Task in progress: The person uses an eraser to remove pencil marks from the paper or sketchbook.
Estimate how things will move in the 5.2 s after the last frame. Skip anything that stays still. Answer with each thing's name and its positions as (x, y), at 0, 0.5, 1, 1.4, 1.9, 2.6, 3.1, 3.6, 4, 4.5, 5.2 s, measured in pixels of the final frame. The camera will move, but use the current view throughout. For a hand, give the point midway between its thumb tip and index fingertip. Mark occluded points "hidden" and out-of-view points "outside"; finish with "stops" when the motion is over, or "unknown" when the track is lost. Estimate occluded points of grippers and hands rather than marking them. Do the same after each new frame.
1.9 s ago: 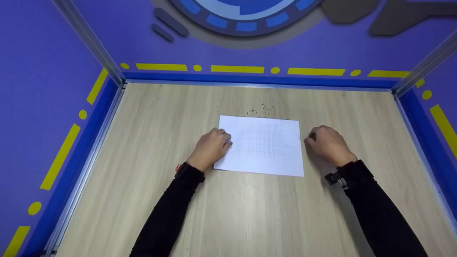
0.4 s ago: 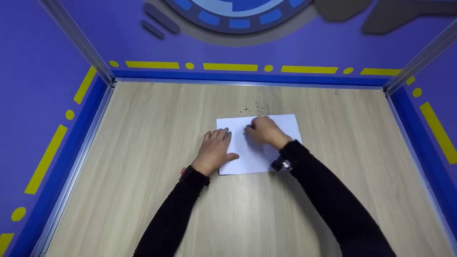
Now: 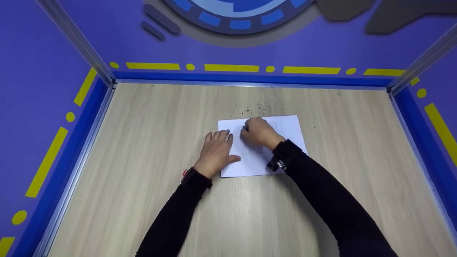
small dark eraser: (245, 128) (281, 122) (243, 129) (279, 125) (245, 129) (252, 129) (285, 124) (241, 128) (283, 123) (245, 127) (281, 121)
right hand: (249, 136) (282, 131) (248, 135) (281, 133) (250, 137) (254, 136) (285, 133) (244, 134) (283, 132) (246, 134) (281, 131)

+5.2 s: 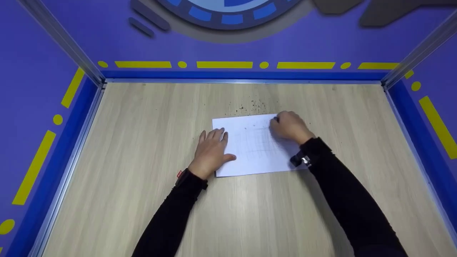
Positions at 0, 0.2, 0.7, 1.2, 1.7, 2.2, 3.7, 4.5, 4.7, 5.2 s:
small dark eraser: (276, 119) (247, 124) (278, 118) (234, 125) (282, 116) hidden (285, 121) (250, 128) (276, 123) (252, 128)
right hand: (276, 128) (249, 132) (277, 128) (239, 130) (281, 126) unknown

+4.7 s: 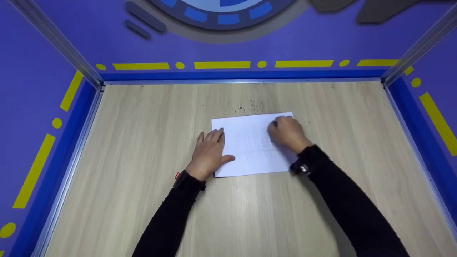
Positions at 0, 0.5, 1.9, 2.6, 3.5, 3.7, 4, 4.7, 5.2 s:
small dark eraser: (275, 123) (251, 128) (233, 132) (276, 122) (274, 127) (286, 126) (260, 128) (263, 128) (258, 130)
right hand: (275, 131) (254, 135) (237, 138) (275, 131) (274, 135) (286, 134) (262, 136) (265, 137) (261, 137)

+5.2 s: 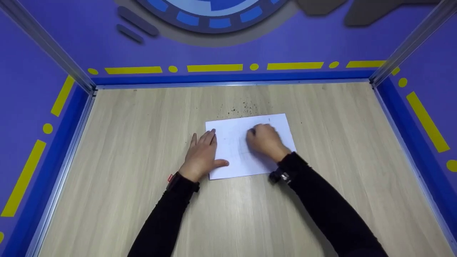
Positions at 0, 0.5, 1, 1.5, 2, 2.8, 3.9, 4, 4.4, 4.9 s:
small dark eraser: (252, 131) (229, 137) (277, 129) (239, 134) (238, 134) (246, 131) (272, 128) (263, 130) (221, 139) (258, 132)
right hand: (255, 138) (233, 144) (278, 137) (243, 141) (242, 142) (250, 137) (273, 137) (266, 139) (227, 145) (260, 141)

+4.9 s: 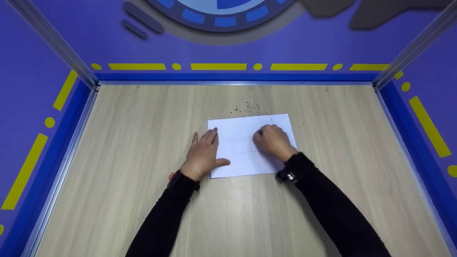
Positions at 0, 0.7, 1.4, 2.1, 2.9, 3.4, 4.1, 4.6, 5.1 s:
small dark eraser: (260, 132) (237, 135) (273, 127) (227, 138) (273, 132) (238, 138) (251, 138) (271, 132) (232, 141)
right hand: (262, 141) (241, 142) (273, 136) (231, 144) (274, 141) (242, 145) (254, 146) (272, 142) (237, 149)

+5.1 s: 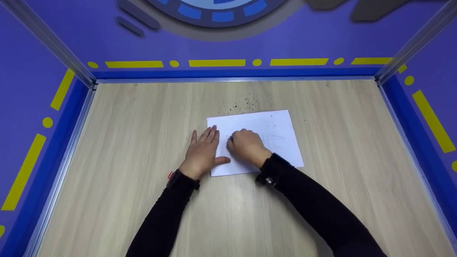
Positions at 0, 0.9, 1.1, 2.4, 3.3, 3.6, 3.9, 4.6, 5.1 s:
small dark eraser: (231, 138) (255, 134) (228, 137) (227, 138) (271, 130) (230, 140) (233, 140) (273, 133) (228, 141)
right hand: (237, 146) (257, 142) (234, 143) (232, 146) (273, 140) (235, 148) (238, 148) (273, 142) (233, 149)

